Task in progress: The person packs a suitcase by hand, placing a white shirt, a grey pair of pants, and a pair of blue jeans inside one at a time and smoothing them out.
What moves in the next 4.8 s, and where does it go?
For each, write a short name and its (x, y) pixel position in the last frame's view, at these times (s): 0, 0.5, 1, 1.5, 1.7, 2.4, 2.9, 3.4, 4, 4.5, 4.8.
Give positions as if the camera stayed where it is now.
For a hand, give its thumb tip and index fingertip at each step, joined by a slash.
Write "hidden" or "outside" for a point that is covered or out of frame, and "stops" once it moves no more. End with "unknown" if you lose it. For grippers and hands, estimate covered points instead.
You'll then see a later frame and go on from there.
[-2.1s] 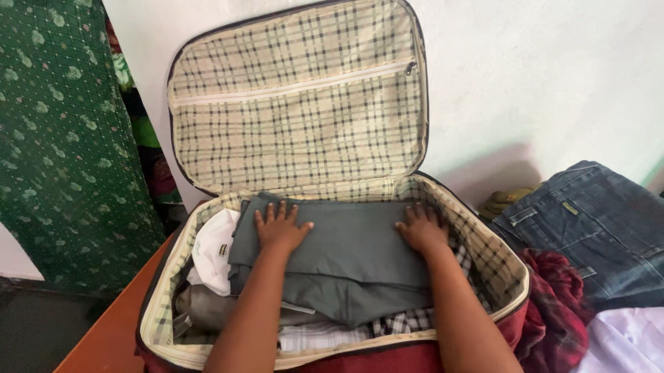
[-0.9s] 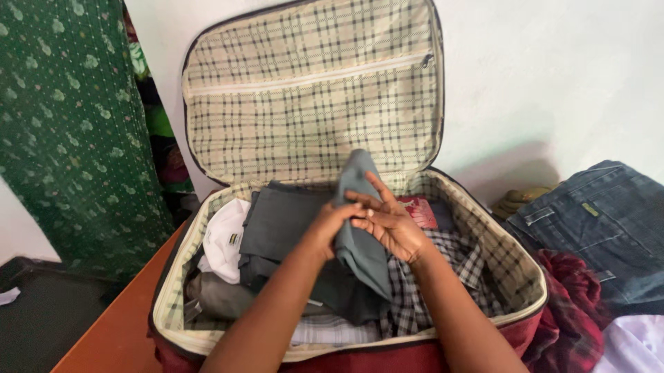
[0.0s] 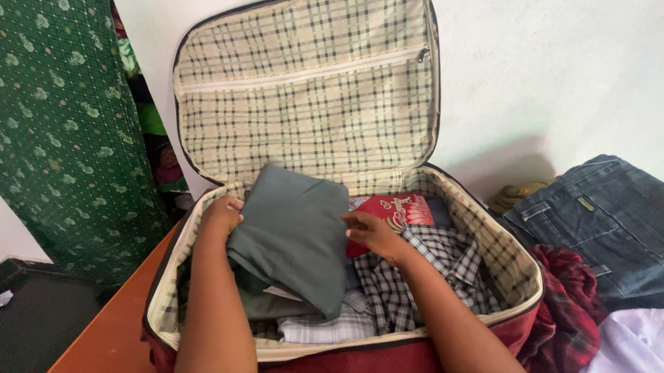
grey pants: (290, 238) (292, 237) (294, 241) (296, 245) (299, 243) (301, 237) (376, 191) (404, 168) (331, 277) (333, 296) (336, 298)
white collared shirt: (217, 240) (217, 240) (217, 240) (217, 240) (217, 240) (217, 240) (269, 245) (269, 246) (256, 234) stops
left hand: (241, 219)/(238, 210) (327, 214)/(327, 193) (293, 211)/(285, 191) (272, 213)/(254, 187) (267, 214)/(245, 191) (272, 207)/(250, 192) (322, 206)/(304, 174) (283, 218)/(268, 199) (297, 220)/(288, 210) (281, 227)/(281, 213) (364, 274)/(369, 237)
right hand: (349, 234)/(343, 220) (310, 273)/(304, 240) (313, 274)/(305, 244) (332, 245)/(338, 215) (342, 231)/(349, 207) (336, 226)/(335, 216) (406, 175)/(407, 143) (412, 165)/(415, 115) (352, 322)/(303, 313) (361, 336)/(333, 321) (370, 352)/(329, 327)

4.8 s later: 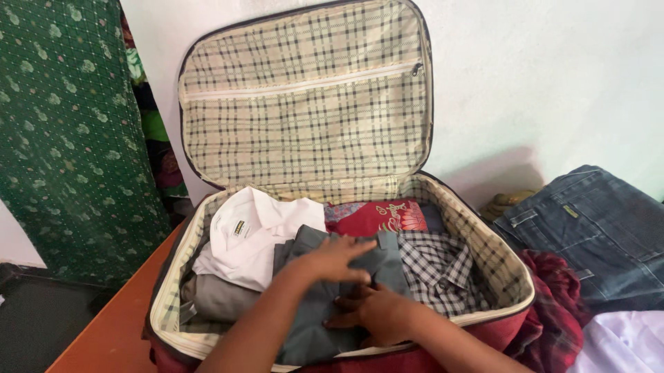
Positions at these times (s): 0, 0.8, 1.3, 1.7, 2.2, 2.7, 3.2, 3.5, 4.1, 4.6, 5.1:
blue jeans: (587, 232) (587, 232) (587, 232) (587, 232) (587, 232) (587, 232) (587, 232) (587, 232) (587, 232) (587, 232) (616, 232)
left hand: (362, 276)/(367, 239) (306, 350)/(316, 304) (343, 290)/(339, 248) (342, 293)/(339, 254) (343, 290)/(341, 251) (332, 272)/(322, 233) (396, 273)/(384, 231) (487, 253)/(473, 210) (559, 247)/(543, 209) (561, 263)/(548, 213) (558, 270)/(546, 224)
right hand: (369, 350)/(330, 326) (373, 313)/(352, 282) (355, 311)/(347, 262) (357, 318)/(345, 280) (355, 281)/(355, 245) (360, 278)/(369, 239) (389, 267)/(395, 228) (472, 239)/(481, 198) (542, 230)/(557, 195) (549, 221)/(569, 185) (593, 200)/(641, 194)

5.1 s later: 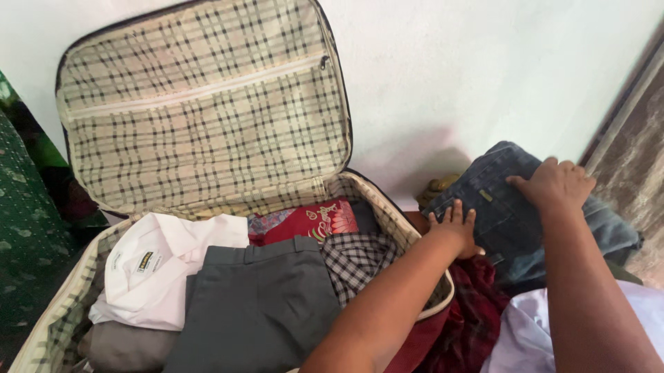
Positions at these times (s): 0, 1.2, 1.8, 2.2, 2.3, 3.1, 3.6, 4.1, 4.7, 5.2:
blue jeans: (524, 212) (269, 205) (273, 248) (283, 248) (283, 248) (285, 251) (290, 250) (290, 253) (294, 237) (329, 235)
left hand: (486, 252)/(473, 209) (240, 201)/(240, 185) (215, 227)/(233, 221) (214, 228)/(218, 218) (210, 228)/(215, 217) (210, 228)/(222, 214) (244, 235)/(222, 221) (241, 250)/(215, 218) (301, 296)/(297, 239) (247, 249)/(253, 242)
right hand: (509, 181)/(549, 171) (340, 134)/(361, 143) (310, 225)/(324, 204) (244, 279)/(248, 239) (238, 298)/(237, 245) (314, 204)/(314, 201) (335, 197)/(334, 196) (249, 290)/(246, 253) (344, 199)/(347, 188) (424, 190)/(429, 181)

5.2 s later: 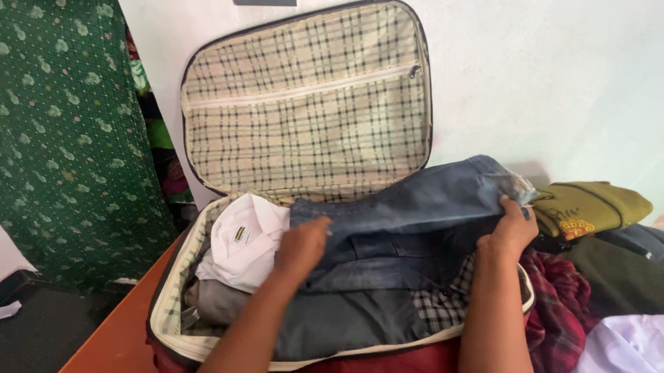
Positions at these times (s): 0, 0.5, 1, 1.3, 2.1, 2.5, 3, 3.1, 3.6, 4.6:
blue jeans: (399, 228) (405, 231) (397, 232) (394, 230) (390, 233) (384, 234) (361, 231) (361, 233) (353, 235) (357, 240)
left hand: (322, 231)/(328, 226) (305, 282)/(316, 256) (276, 280)/(287, 259) (372, 264)/(375, 228) (342, 224)/(326, 205) (392, 248)/(390, 224) (328, 186)/(350, 200) (331, 191)/(344, 199) (340, 217)/(326, 201) (305, 216)/(282, 198)
right hand: (500, 195)/(508, 187) (509, 195)/(518, 192) (499, 205)/(537, 193) (493, 201)/(536, 190) (490, 203)/(521, 192) (468, 194)/(493, 177) (347, 251)/(333, 226) (343, 260)/(326, 236) (342, 250)/(337, 226) (397, 222)/(399, 221)

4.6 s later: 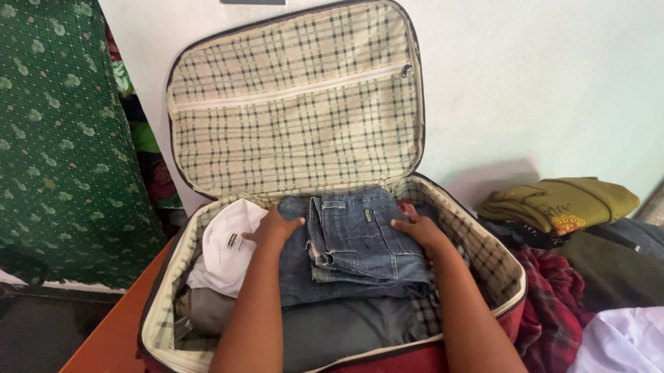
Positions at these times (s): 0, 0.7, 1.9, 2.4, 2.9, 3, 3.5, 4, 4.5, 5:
blue jeans: (355, 243) (387, 207) (381, 239) (364, 232) (361, 206) (365, 205) (361, 200) (387, 234) (409, 236) (375, 251)
left hand: (301, 220)/(277, 202) (289, 181)/(285, 180) (422, 276)/(434, 218) (364, 211)/(365, 186) (326, 193)/(327, 163) (328, 194)/(333, 165) (313, 186)/(319, 161) (387, 275)/(407, 256) (410, 234)/(388, 198) (390, 242)/(391, 230)
right hand: (394, 224)/(396, 223) (445, 190)/(443, 180) (458, 197)/(453, 195) (438, 227)/(423, 225) (382, 245)/(383, 235) (394, 229)/(401, 223) (387, 225)/(390, 215) (469, 196)/(445, 182) (477, 189)/(446, 175) (434, 204)/(404, 183)

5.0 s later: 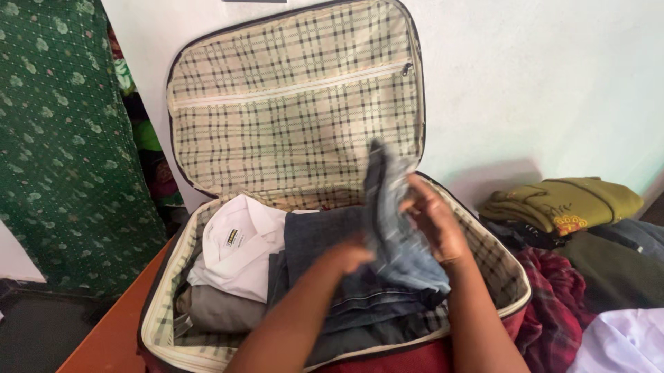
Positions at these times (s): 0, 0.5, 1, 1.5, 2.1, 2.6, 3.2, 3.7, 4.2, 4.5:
blue jeans: (373, 249) (346, 261) (344, 257) (343, 257) (343, 257) (343, 257) (346, 254) (354, 250) (385, 203) (383, 209)
left hand: (389, 241)/(391, 229) (280, 191)/(291, 185) (314, 220)/(303, 197) (375, 229)/(372, 206) (313, 207)/(299, 197) (309, 214)/(283, 197) (315, 203)/(295, 191) (311, 194)/(299, 186) (316, 181)/(304, 166) (299, 184)/(309, 161)
right hand: (433, 202)/(404, 181) (358, 233)/(341, 216) (336, 266)/(331, 235) (342, 265)/(341, 234) (339, 254)/(344, 220) (333, 272)/(333, 235) (324, 305)/(317, 241) (322, 293)/(293, 265) (414, 185)/(425, 140) (448, 173)/(449, 142)

